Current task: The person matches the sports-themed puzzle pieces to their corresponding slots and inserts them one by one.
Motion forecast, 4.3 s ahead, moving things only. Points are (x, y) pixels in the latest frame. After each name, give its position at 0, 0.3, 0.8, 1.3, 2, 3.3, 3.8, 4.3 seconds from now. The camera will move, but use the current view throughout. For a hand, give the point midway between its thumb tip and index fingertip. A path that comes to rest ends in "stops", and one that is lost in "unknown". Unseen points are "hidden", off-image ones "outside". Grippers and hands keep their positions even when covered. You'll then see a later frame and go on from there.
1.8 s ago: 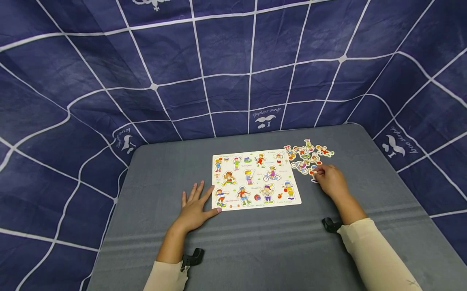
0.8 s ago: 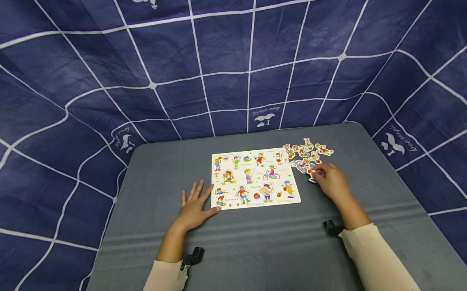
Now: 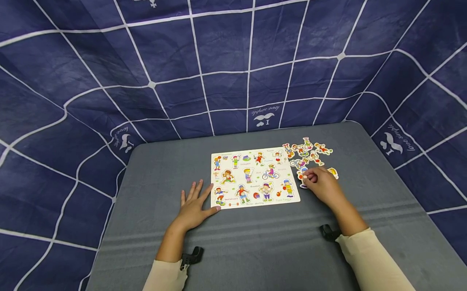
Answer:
table-tennis player puzzle piece: (304, 179) (300, 181) (294, 183) (288, 186) stops
right hand: (305, 179) (302, 181) (295, 186) (290, 189) (288, 190) (291, 185) (306, 178) (318, 174)

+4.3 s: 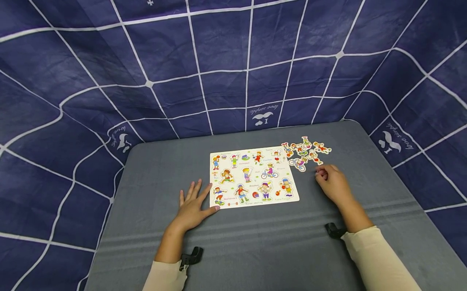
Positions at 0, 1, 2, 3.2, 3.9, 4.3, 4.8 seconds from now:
blond child in purple puzzle piece: (322, 172) (325, 171) (325, 172) (313, 171) (297, 171) (286, 172) (274, 173)
right hand: (318, 174) (327, 172) (328, 173) (314, 172) (297, 172) (285, 173) (273, 175)

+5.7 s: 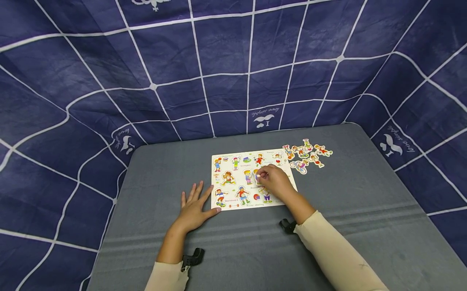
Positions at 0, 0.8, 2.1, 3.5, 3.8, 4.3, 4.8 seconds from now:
blond child in purple puzzle piece: (258, 176) (248, 177) stops
right hand: (255, 179) (248, 180) (245, 179) (279, 169) (288, 168) (299, 164) (302, 167)

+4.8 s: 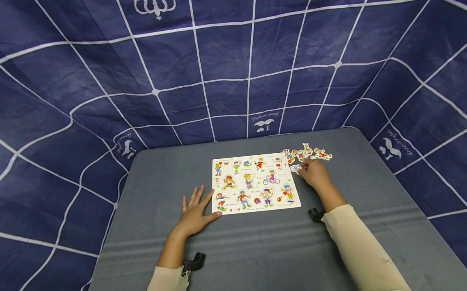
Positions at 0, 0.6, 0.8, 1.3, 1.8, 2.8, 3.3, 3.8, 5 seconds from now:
cyclist puzzle piece: (298, 168) (298, 168) (298, 167) (299, 168) (299, 167) (287, 169) (279, 172) (273, 175) (271, 177)
right hand: (302, 171) (301, 171) (301, 170) (301, 170) (300, 168) (288, 169) (279, 173) (273, 177) (269, 180)

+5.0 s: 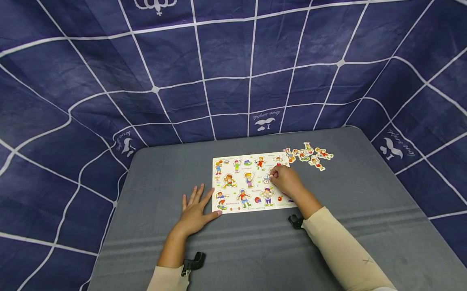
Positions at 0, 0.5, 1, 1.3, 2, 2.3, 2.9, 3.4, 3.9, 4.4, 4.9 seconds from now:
right hand: (270, 179) (269, 179) (275, 176) (283, 174) (304, 170) (311, 169) (319, 166) (319, 166) (319, 165) (318, 164) (312, 162)

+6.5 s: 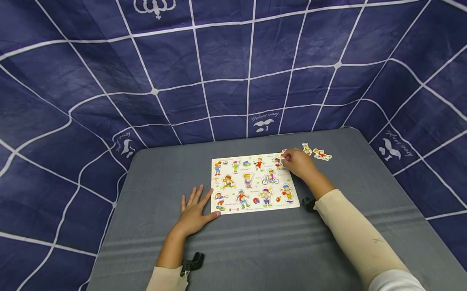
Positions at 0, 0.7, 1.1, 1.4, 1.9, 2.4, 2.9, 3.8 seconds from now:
right hand: (283, 160) (279, 162) (277, 163) (277, 163) (277, 163) (281, 163) (287, 165) (304, 160)

